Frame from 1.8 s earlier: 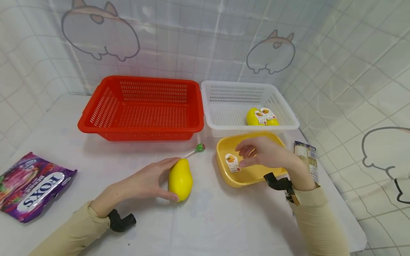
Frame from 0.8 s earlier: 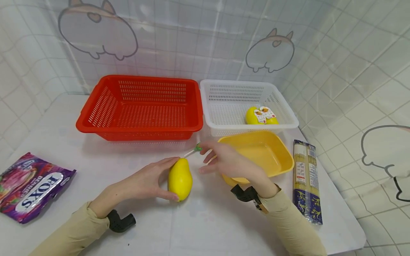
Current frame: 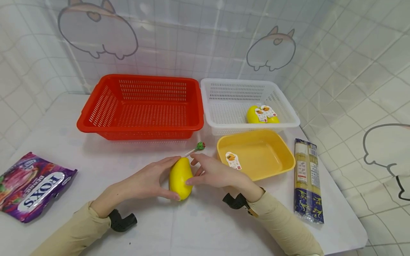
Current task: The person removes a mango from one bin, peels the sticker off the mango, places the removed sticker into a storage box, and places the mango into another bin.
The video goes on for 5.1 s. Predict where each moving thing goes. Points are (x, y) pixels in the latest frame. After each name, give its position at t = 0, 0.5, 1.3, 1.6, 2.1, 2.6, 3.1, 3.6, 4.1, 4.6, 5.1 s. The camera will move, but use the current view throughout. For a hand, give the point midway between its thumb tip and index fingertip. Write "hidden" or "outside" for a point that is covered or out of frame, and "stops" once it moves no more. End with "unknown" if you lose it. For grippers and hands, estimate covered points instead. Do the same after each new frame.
left hand: (176, 178) (177, 178) (175, 178) (173, 178) (165, 174) (150, 155) (121, 133) (86, 115) (78, 116) (79, 117) (81, 117)

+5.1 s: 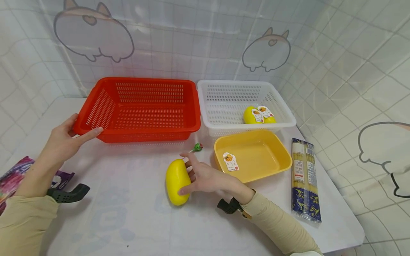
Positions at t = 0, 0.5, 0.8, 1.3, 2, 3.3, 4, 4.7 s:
plain yellow mango: (178, 182) (178, 182) (178, 181) (177, 181) (173, 173) (163, 151) (153, 141) (139, 128)
right hand: (172, 175) (172, 176) (172, 175) (172, 173) (168, 166) (159, 142) (148, 132) (134, 119)

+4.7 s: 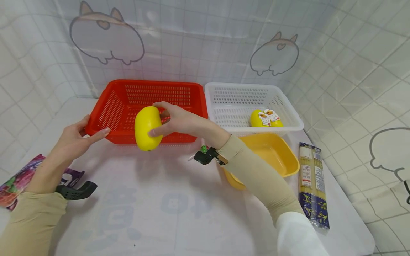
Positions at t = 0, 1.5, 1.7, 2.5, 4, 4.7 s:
plain yellow mango: (148, 129) (144, 106) (143, 105) (149, 102) (159, 119) (157, 119)
right hand: (143, 120) (136, 98) (135, 97) (144, 94) (152, 112) (152, 113)

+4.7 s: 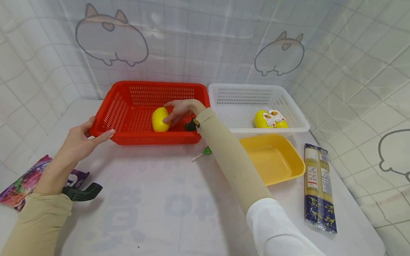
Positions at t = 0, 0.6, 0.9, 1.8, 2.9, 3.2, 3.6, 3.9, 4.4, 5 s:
right hand: (155, 114) (156, 115) (156, 115) (159, 112) (161, 101) (163, 100) (167, 103) (173, 105) (183, 109) (199, 111)

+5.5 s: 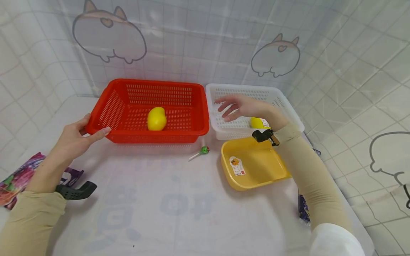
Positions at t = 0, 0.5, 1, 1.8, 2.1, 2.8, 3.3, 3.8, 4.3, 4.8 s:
right hand: (213, 112) (230, 113) (243, 115) (255, 118) (257, 118) (256, 121) (253, 120) (252, 120) (250, 119) (251, 116)

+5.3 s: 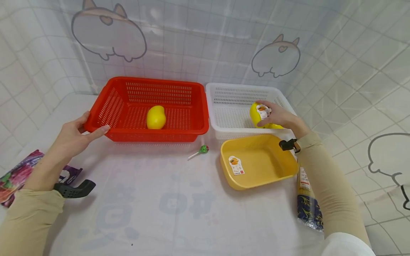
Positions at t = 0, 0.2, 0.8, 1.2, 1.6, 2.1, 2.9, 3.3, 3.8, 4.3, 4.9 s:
yellow mango with sticker: (259, 114) (259, 114) (260, 113) (264, 111) (264, 110) (263, 111) (259, 121) (250, 128) (230, 138) (215, 145) (208, 151)
right hand: (251, 114) (251, 113) (252, 112) (255, 109) (256, 108) (255, 108) (250, 119) (241, 126) (221, 136) (205, 145) (198, 151)

